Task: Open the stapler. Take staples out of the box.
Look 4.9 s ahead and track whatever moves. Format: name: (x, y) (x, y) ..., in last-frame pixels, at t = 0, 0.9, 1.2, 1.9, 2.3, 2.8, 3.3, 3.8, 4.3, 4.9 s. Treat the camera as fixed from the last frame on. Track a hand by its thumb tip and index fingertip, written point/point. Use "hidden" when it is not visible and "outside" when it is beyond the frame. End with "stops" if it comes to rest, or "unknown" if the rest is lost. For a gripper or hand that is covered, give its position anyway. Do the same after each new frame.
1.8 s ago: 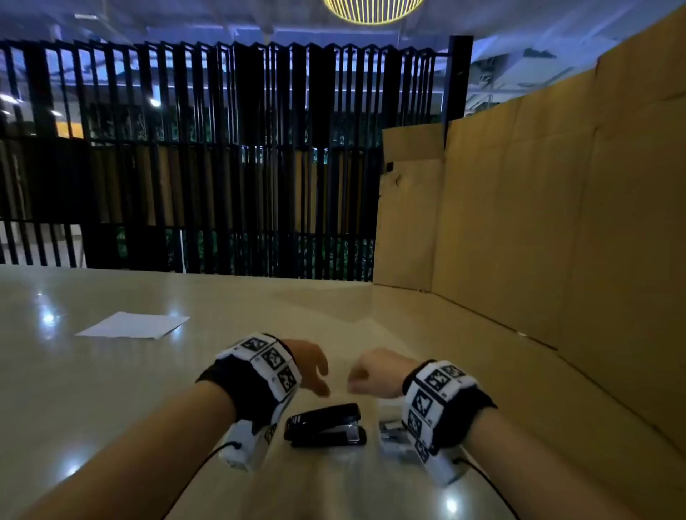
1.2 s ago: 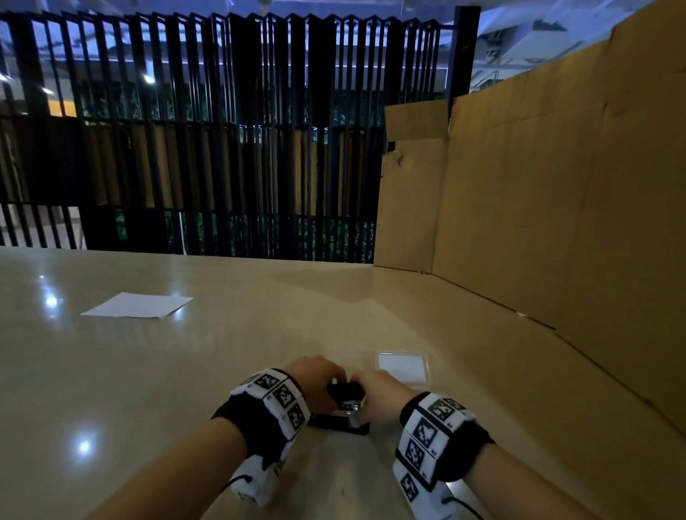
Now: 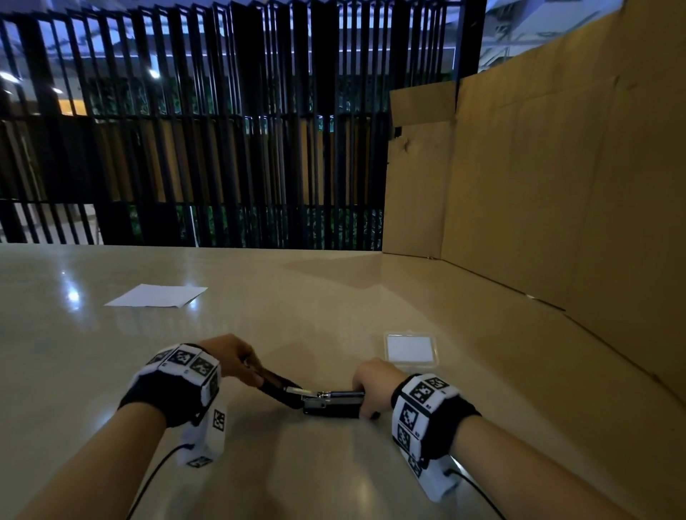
black stapler: (311, 400) (331, 406) (336, 396) stops
left hand: (260, 377)/(258, 368) (321, 405)/(327, 388) (324, 397)/(328, 384) (327, 391)/(329, 378) stops
right hand: (364, 413)/(365, 398) (362, 387)/(360, 370) (403, 361)/(402, 357) (406, 385)/(399, 380) (414, 374)/(410, 373) (404, 372)/(394, 375) (404, 376)/(408, 374) (412, 385)/(415, 379) (406, 382)/(406, 376) (402, 375)/(400, 373)

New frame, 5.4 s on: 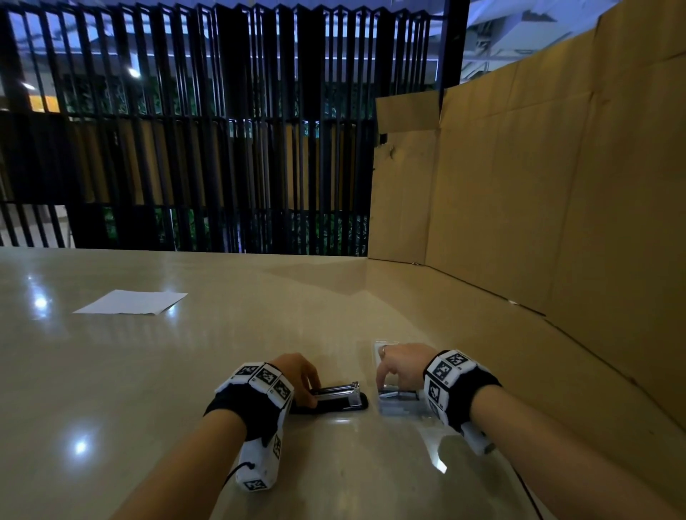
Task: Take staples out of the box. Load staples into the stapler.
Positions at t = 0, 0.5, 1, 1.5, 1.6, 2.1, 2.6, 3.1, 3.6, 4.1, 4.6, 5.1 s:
long strip of staples: hidden hidden (342, 366) (323, 362) (323, 368) (328, 392) (327, 392) (338, 392) stops
left hand: (313, 401)/(316, 387) (314, 401)/(316, 387) (332, 377)/(328, 368) (329, 366)/(323, 366) (328, 372)/(319, 371) (312, 402)/(315, 388) (311, 403)/(315, 389) (331, 383)/(316, 388) (330, 385)/(312, 388) (338, 387)/(314, 384) (338, 390)/(315, 389) (331, 383)/(327, 379)
right hand: (399, 381)/(376, 386) (401, 380)/(378, 382) (352, 367)/(333, 363) (328, 376)/(319, 359) (331, 379)/(319, 363) (345, 393)/(336, 387) (338, 396)/(337, 387) (349, 389)/(351, 382) (352, 387)/(348, 384) (350, 381)/(347, 380) (349, 386)/(346, 386) (344, 384)/(360, 388)

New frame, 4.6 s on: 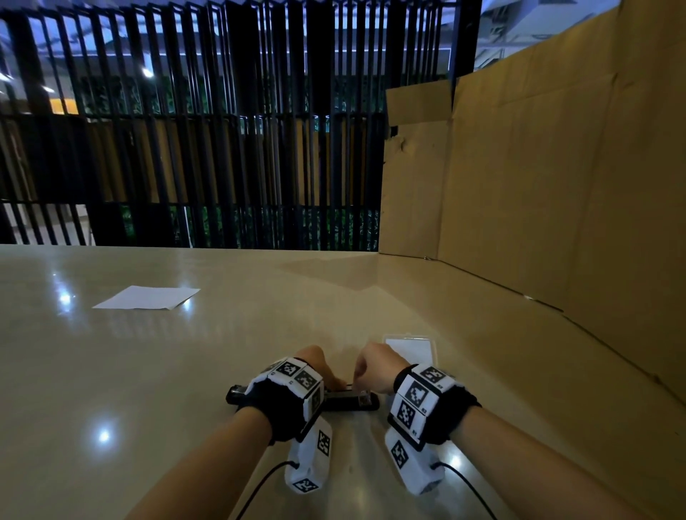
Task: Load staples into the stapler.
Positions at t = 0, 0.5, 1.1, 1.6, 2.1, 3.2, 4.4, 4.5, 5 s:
left hand: (347, 386)/(324, 384) (340, 379)/(336, 375) (337, 381)/(338, 378) (334, 382)/(320, 382) (328, 385)/(321, 382) (321, 393)/(324, 386) (320, 401)/(320, 389) (321, 401)/(320, 390) (309, 401)/(309, 385)
right hand: (358, 382)/(355, 382) (353, 380)/(369, 385) (364, 387)/(360, 385) (355, 378)/(356, 383) (355, 372)/(352, 372) (340, 387)/(335, 385) (350, 387)/(354, 380) (348, 390)/(354, 381) (345, 368)/(338, 362)

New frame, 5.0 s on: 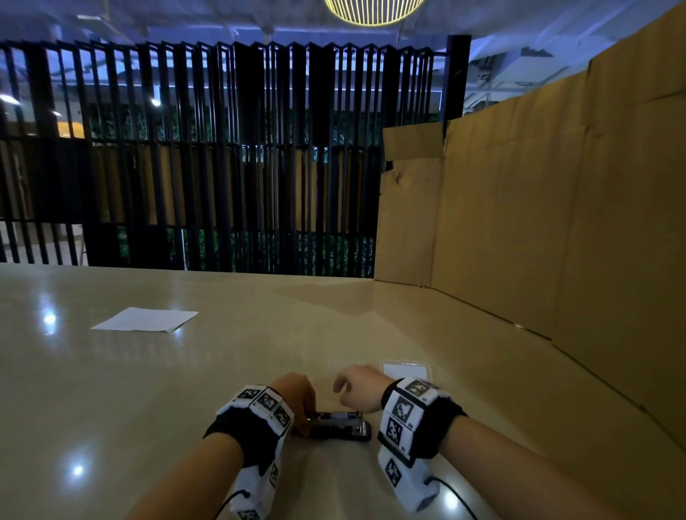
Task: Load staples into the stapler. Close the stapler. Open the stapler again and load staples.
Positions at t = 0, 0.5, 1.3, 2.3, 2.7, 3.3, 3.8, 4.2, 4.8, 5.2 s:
black stapler: (327, 427) (290, 357) (300, 337) (318, 324) (319, 335) (321, 350) (311, 383) (297, 415) (297, 421) (292, 420)
left hand: (308, 425)/(307, 409) (303, 395)/(312, 351) (317, 339)/(325, 334) (325, 333)/(353, 317) unknown
right hand: (344, 392)/(337, 385) (356, 341)/(331, 344) (349, 352)/(327, 347) (347, 320)/(339, 318) unknown

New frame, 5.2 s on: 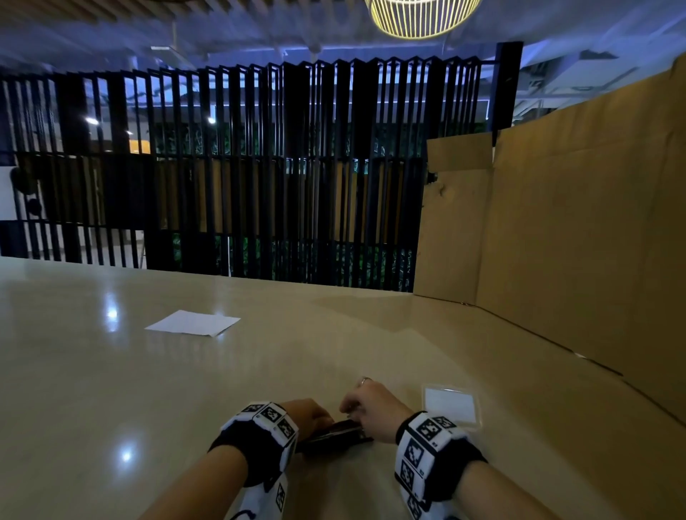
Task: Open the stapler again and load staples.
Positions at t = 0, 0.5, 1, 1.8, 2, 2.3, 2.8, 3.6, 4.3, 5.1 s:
black stapler: (328, 439) (328, 446) (331, 448) (330, 450) (331, 451) (331, 450) (332, 451) (333, 448) (350, 439) (354, 437)
left hand: (328, 418)/(326, 425) (331, 423)/(331, 427) (332, 426)/(330, 431) (333, 427)/(331, 432) (334, 426)/(332, 433) (333, 427)/(332, 433) (333, 430)/(332, 433) (331, 429)/(333, 432) (348, 421)/(348, 427) (350, 421)/(349, 427)
right hand: (356, 405)/(343, 402) (348, 427)/(336, 418) (351, 432)/(339, 420) (354, 433)/(341, 423) (354, 435)/(340, 425) (349, 435)/(340, 425) (351, 443)/(342, 428) (364, 432)/(349, 435) (473, 416)/(470, 415) (467, 442)/(469, 435)

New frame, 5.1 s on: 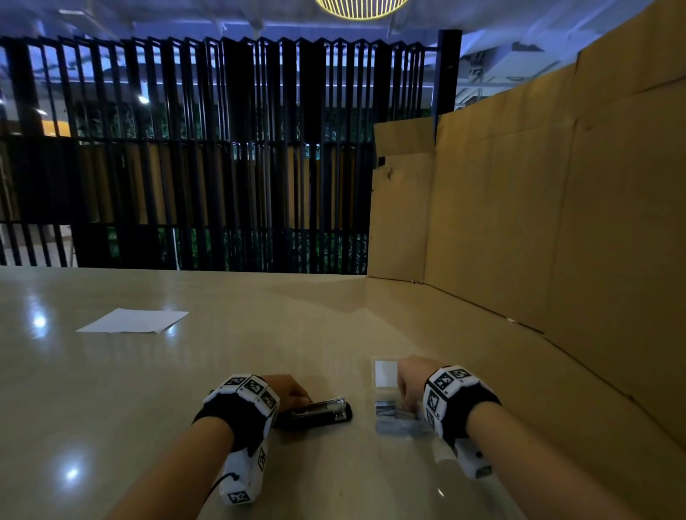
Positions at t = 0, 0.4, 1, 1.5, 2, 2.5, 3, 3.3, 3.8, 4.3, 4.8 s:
short strip of staples: hidden hidden hidden hidden (360, 380) (317, 404) (316, 405) (315, 408) hidden hidden hidden
right hand: (412, 405)/(415, 399) (415, 392)/(413, 387) (416, 399)/(418, 392) (415, 396)/(418, 390) (361, 384)/(366, 380) (327, 402)/(334, 400) (325, 406)/(331, 403) (323, 408)/(325, 403) (318, 408)/(322, 400) (314, 403)/(316, 403) (345, 389)/(325, 406)

